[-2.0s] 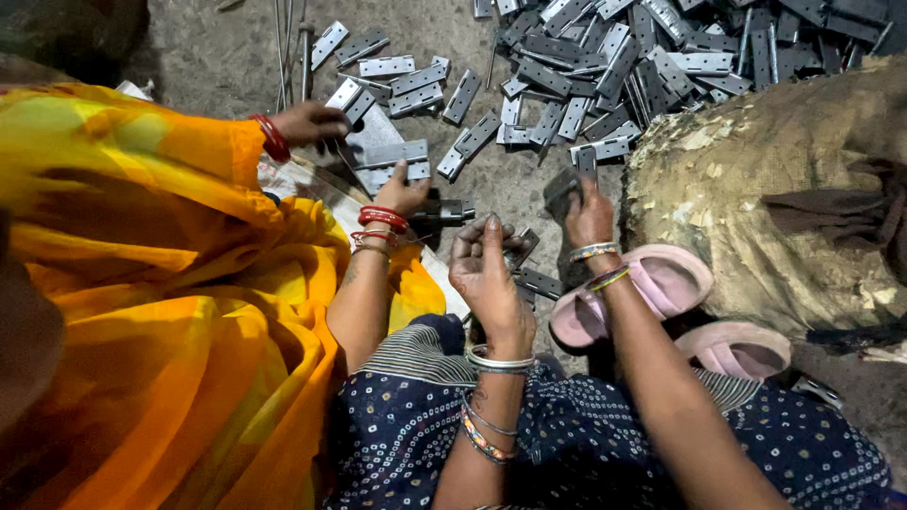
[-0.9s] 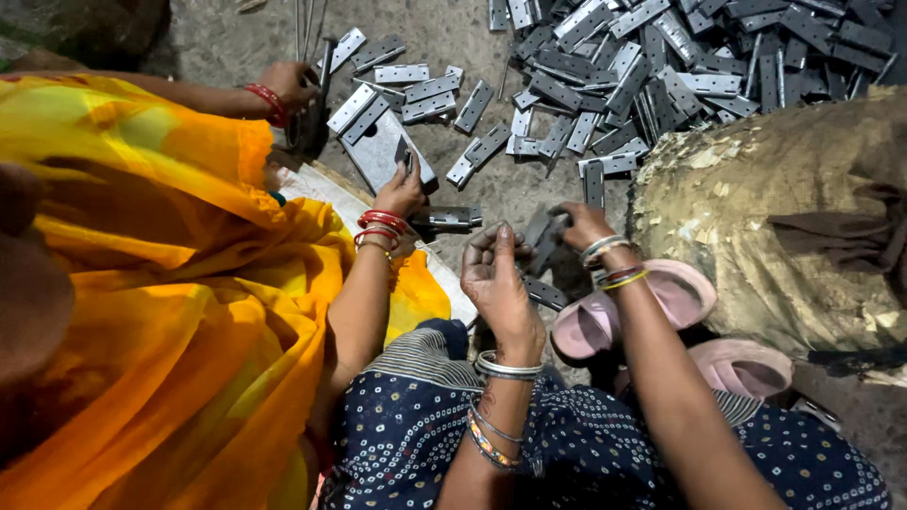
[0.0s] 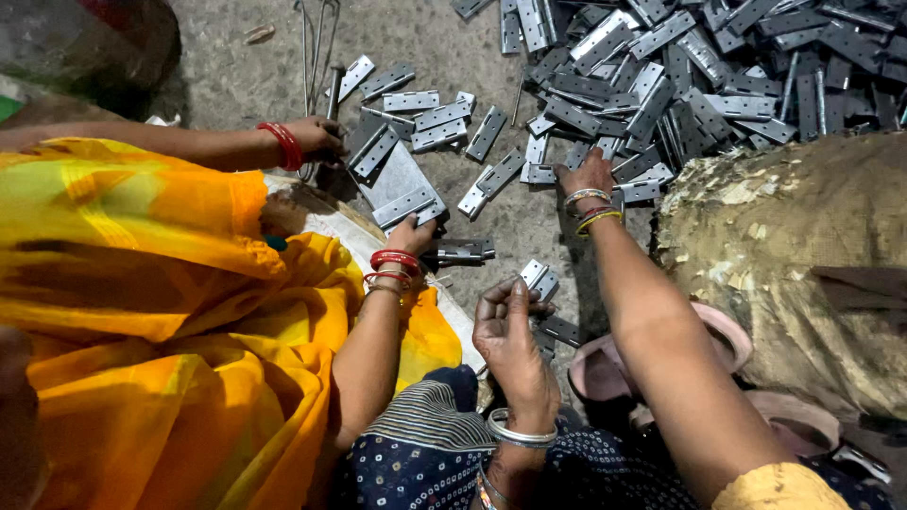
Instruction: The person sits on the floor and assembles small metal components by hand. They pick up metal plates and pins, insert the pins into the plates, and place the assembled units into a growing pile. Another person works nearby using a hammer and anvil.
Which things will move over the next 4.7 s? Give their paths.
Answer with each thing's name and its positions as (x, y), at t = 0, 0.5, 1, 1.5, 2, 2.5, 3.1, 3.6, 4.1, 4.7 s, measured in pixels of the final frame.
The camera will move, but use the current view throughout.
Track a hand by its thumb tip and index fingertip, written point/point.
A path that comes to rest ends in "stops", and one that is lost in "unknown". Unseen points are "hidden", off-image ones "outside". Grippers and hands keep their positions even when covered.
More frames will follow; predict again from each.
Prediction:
dark metal butt hinge: (576, 174) (571, 163) (579, 166) (546, 213) (584, 203) (593, 197) (577, 222) (585, 206) (589, 202) (568, 222)
right hand: (556, 169)/(591, 158) (587, 177)/(590, 157) (587, 180)/(588, 155) (552, 234)/(553, 221) (571, 216)/(595, 198) (592, 208)/(608, 202) (581, 220)/(597, 209) (588, 210)/(605, 205) (591, 212)/(608, 205) (573, 223)/(592, 213)

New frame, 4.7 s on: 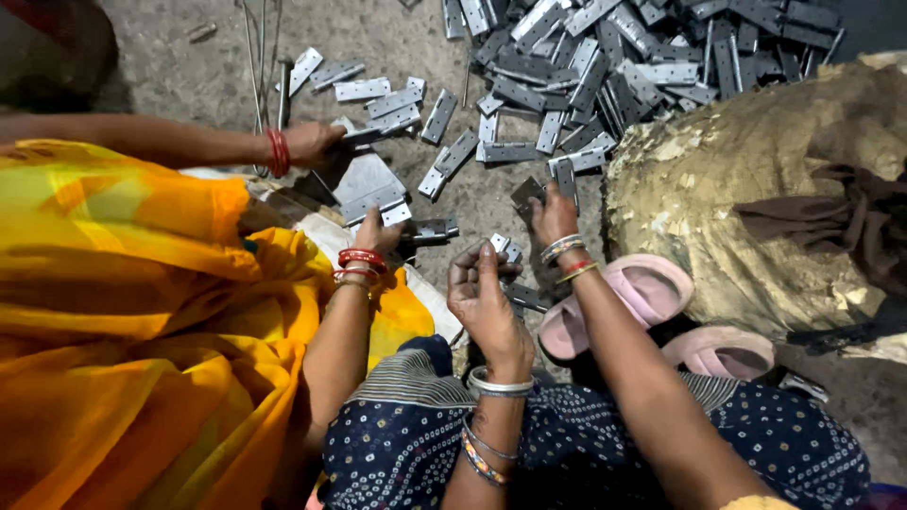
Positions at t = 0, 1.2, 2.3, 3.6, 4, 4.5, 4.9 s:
dark metal butt hinge: (527, 195) (570, 289) (507, 234) (506, 213) stops
folded dark metal hinge: (565, 180) (565, 180) (572, 176) (580, 162) (525, 194) (520, 207) (551, 195)
left hand: (484, 249)/(488, 249) (564, 289)/(558, 241) (494, 235)/(491, 229) (510, 209)/(503, 201) (500, 216)/(505, 200) stops
right hand: (532, 196)/(549, 185) (588, 243)/(577, 244) (561, 190)/(585, 182) (572, 166)/(577, 164) (526, 210)/(541, 205) (529, 214)/(544, 205) (548, 201)/(547, 191)

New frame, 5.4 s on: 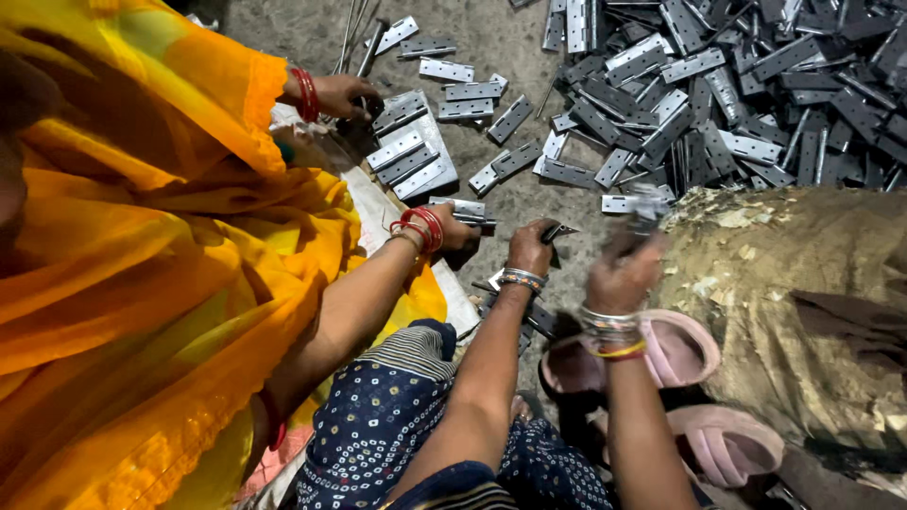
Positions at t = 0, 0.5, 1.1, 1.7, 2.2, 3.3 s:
dark metal butt hinge: (554, 231) (552, 231) (548, 232) (554, 230) (555, 233) (619, 367)
folded dark metal hinge: (636, 227) (647, 231) (569, 238) (596, 214) (594, 234) (770, 352)
left hand: (543, 239)/(557, 222) (540, 238)/(553, 223) (541, 236)/(553, 223) (544, 240)/(555, 226) (546, 235)/(553, 223) (445, 212)/(491, 206)
right hand: (608, 230)/(623, 219) (626, 233)/(666, 219) (577, 248)/(589, 246) (584, 239)/(600, 242) (585, 259)/(597, 266) (738, 345)/(762, 325)

